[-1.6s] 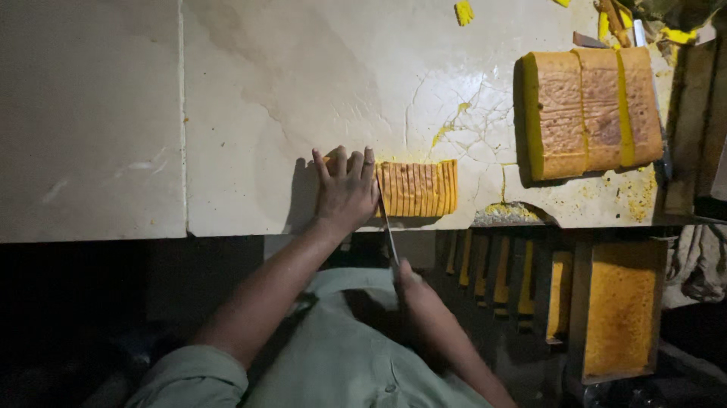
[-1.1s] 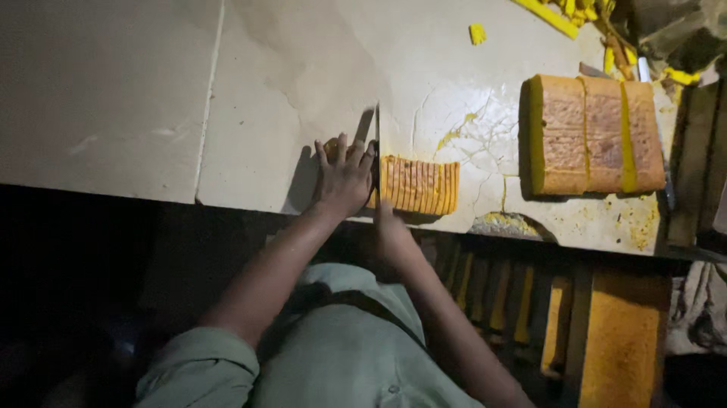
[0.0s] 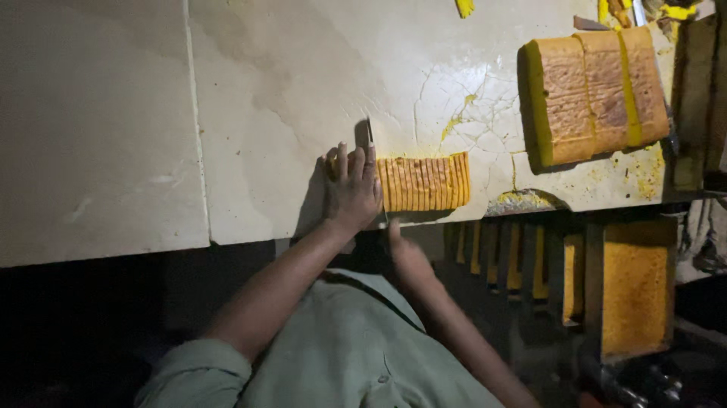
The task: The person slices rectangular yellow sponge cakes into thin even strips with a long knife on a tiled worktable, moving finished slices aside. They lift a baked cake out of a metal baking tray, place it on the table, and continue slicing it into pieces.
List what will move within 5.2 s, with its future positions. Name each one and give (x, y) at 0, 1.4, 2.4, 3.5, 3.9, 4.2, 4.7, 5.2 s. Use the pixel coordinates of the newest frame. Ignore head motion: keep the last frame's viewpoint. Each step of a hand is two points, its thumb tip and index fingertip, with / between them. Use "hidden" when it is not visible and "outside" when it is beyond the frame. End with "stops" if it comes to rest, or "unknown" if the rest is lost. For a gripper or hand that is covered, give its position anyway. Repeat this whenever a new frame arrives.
long knife: (378, 187) (370, 171) (368, 197) (356, 153) (367, 224) (354, 151) (342, 154) (344, 197)
left hand: (376, 180)/(368, 144) (366, 180)/(357, 144) (355, 177)/(349, 140) (346, 175)/(343, 137) (346, 183)/(338, 143) (348, 177)/(332, 141) (335, 173)/(325, 146) (336, 184)/(325, 145)
right hand: (387, 258)/(397, 222) (368, 244)/(386, 207) (354, 284)/(380, 229) (359, 236)/(370, 193) (375, 288)/(380, 267) (346, 234)/(365, 215) (332, 227)/(347, 204) (343, 271)/(353, 247)

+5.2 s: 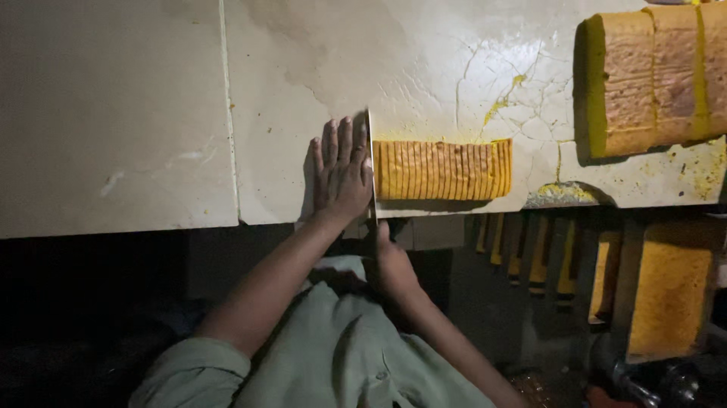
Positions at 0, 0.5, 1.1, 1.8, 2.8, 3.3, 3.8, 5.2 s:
long knife: (373, 179) (464, 162) (506, 104) outside (478, 166) (604, 175) (640, 157) (496, 151)
rectangular yellow sponge cake: (440, 171) (440, 171) (438, 164) outside outside stops
rectangular yellow sponge cake: (622, 84) (622, 84) (622, 84) (622, 84) (622, 84) (622, 84) (622, 84) (426, 172)
left hand: (367, 165)/(359, 123) (353, 159)/(342, 147) (432, 192)/(431, 130) (180, 75)/(116, 31) (324, 171)/(292, 134) (529, 208)/(557, 183) (610, 3)/outside (490, 174)/(494, 130)
right hand: (368, 256)/(380, 231) (441, 245)/(459, 209) (508, 182)/(515, 161) (240, 31)/(246, 11) (482, 229)/(489, 208) (578, 238)/(580, 231) (602, 198)/(603, 192) (496, 227)/(508, 199)

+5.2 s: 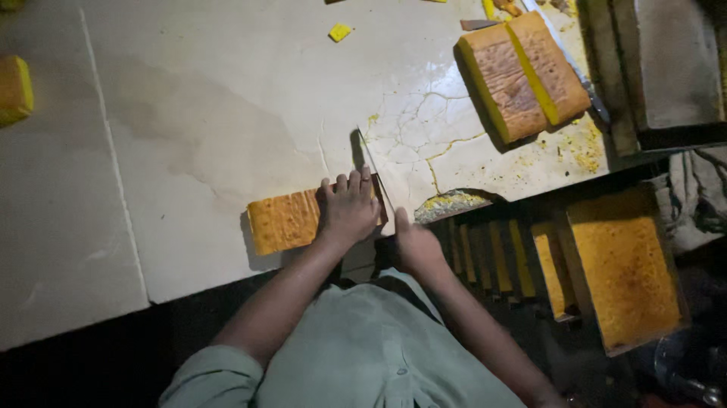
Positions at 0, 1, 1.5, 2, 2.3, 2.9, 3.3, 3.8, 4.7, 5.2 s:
long knife: (378, 181) (441, 212) (406, 198) (301, 96) (291, 86) (294, 90) (300, 110) (304, 121) (344, 232) (361, 201)
rectangular yellow sponge cake: (314, 215) (311, 217) (288, 162) (285, 156) (285, 156) (285, 156) (285, 156) (285, 156) (285, 156) (269, 133)
left hand: (375, 202)/(363, 166) (387, 224)/(384, 213) (311, 119)/(287, 96) (301, 121)/(291, 93) (296, 126)/(291, 108) (300, 125)/(287, 96) (289, 175)/(298, 137) (293, 185)/(301, 150) (312, 180)/(302, 147) (291, 199)/(306, 181)
right hand: (399, 248)/(403, 220) (435, 274)/(445, 265) (421, 260)/(431, 244) (318, 154)/(325, 145) (302, 141)/(315, 131) (317, 146)/(320, 147) (317, 169)/(323, 157) (322, 187)/(327, 173) (363, 296)/(367, 266) (388, 253)/(398, 234)

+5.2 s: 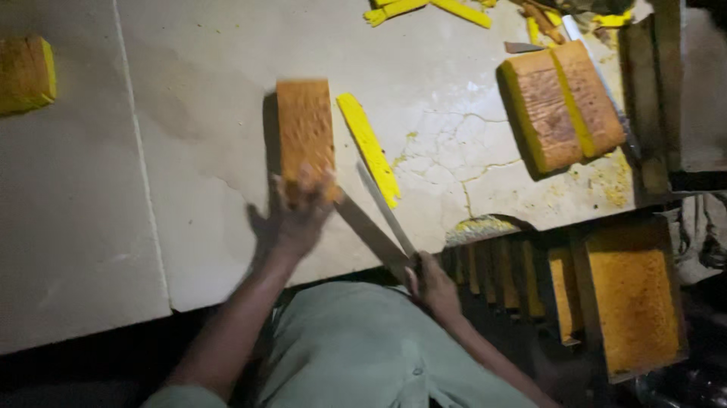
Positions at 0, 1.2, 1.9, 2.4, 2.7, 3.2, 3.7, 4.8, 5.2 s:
long knife: (389, 215) (438, 154) (402, 201) (413, 249) (394, 186) (398, 224) (418, 266) (380, 183) (396, 248)
rectangular yellow sponge cake: (307, 143) (352, 211) (347, 236) stops
left hand: (320, 210)/(338, 193) (368, 237)/(374, 177) (397, 222)/(388, 196) (401, 223)/(390, 196) (397, 219)/(385, 185) (396, 223)/(385, 192) (393, 222)/(381, 192) (383, 222)/(370, 194) (383, 221)/(370, 190)
right hand: (412, 271)/(424, 252) (452, 219)/(460, 202) (426, 269)/(428, 246) (435, 330)/(439, 290) (404, 261)/(415, 233) (418, 294)/(422, 263) (441, 346)/(441, 306) (389, 256)/(401, 231) (416, 333)/(421, 286)

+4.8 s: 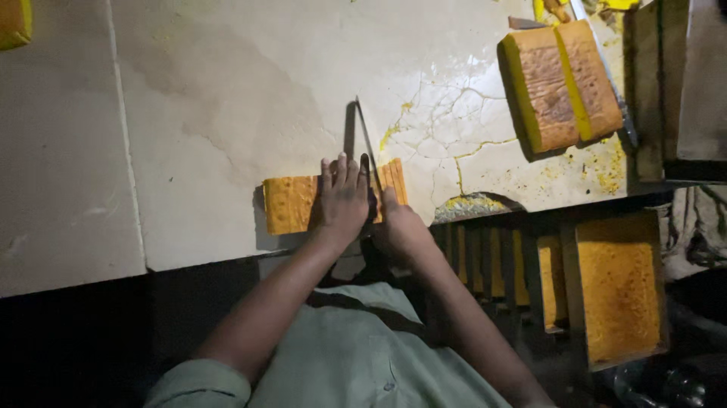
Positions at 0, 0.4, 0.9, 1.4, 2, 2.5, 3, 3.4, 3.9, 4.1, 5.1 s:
long knife: (371, 153) (385, 222) (378, 211) (362, 154) (364, 174) (376, 226) (369, 214) (355, 171) (362, 215) (348, 161) (361, 233)
left hand: (372, 193)/(360, 162) (372, 191)/(361, 159) (365, 193)/(355, 160) (360, 186)/(352, 154) (361, 191)/(348, 158) (358, 193)/(346, 162) (354, 191)/(343, 156) (350, 191)/(338, 154) (348, 195)/(334, 161) (344, 189)/(332, 157) (339, 196)/(327, 164)
right hand: (376, 228)/(391, 204) (399, 308)/(408, 262) (391, 298)/(400, 250) (368, 225)/(381, 196) (380, 254)/(388, 217) (392, 297)/(393, 258) (378, 280)/(392, 268) (363, 242)/(373, 209) (381, 264)/(387, 283) (356, 221)/(368, 217) (375, 313)/(379, 269)

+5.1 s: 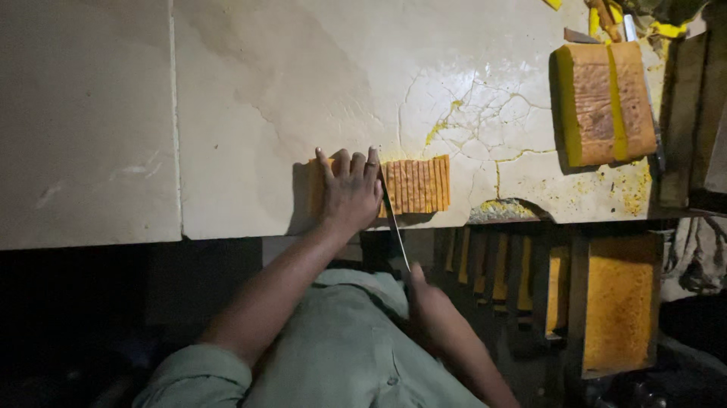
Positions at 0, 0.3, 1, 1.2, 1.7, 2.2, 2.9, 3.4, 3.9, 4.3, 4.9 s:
long knife: (394, 224) (379, 173) (375, 169) (368, 145) (369, 169) (373, 216) (376, 230) (353, 148) (357, 165) (368, 233) (345, 203)
left hand: (377, 184)/(369, 151) (377, 182)/(369, 147) (372, 182)/(364, 144) (363, 183)/(358, 156) (365, 176)/(358, 139) (360, 176)/(353, 139) (362, 186)/(356, 147) (353, 179)/(346, 141) (348, 184)/(343, 144) (348, 183)/(341, 146) (340, 184)/(336, 144)
right hand: (401, 304)/(409, 262) (377, 247)/(396, 211) (375, 247)/(392, 212) (375, 224)/(389, 194) (370, 239)/(384, 202) (389, 268)/(393, 290) (377, 313)/(388, 273) (353, 228)/(371, 191) (365, 240)/(373, 206) (374, 301)/(377, 283) (330, 293)/(349, 238)

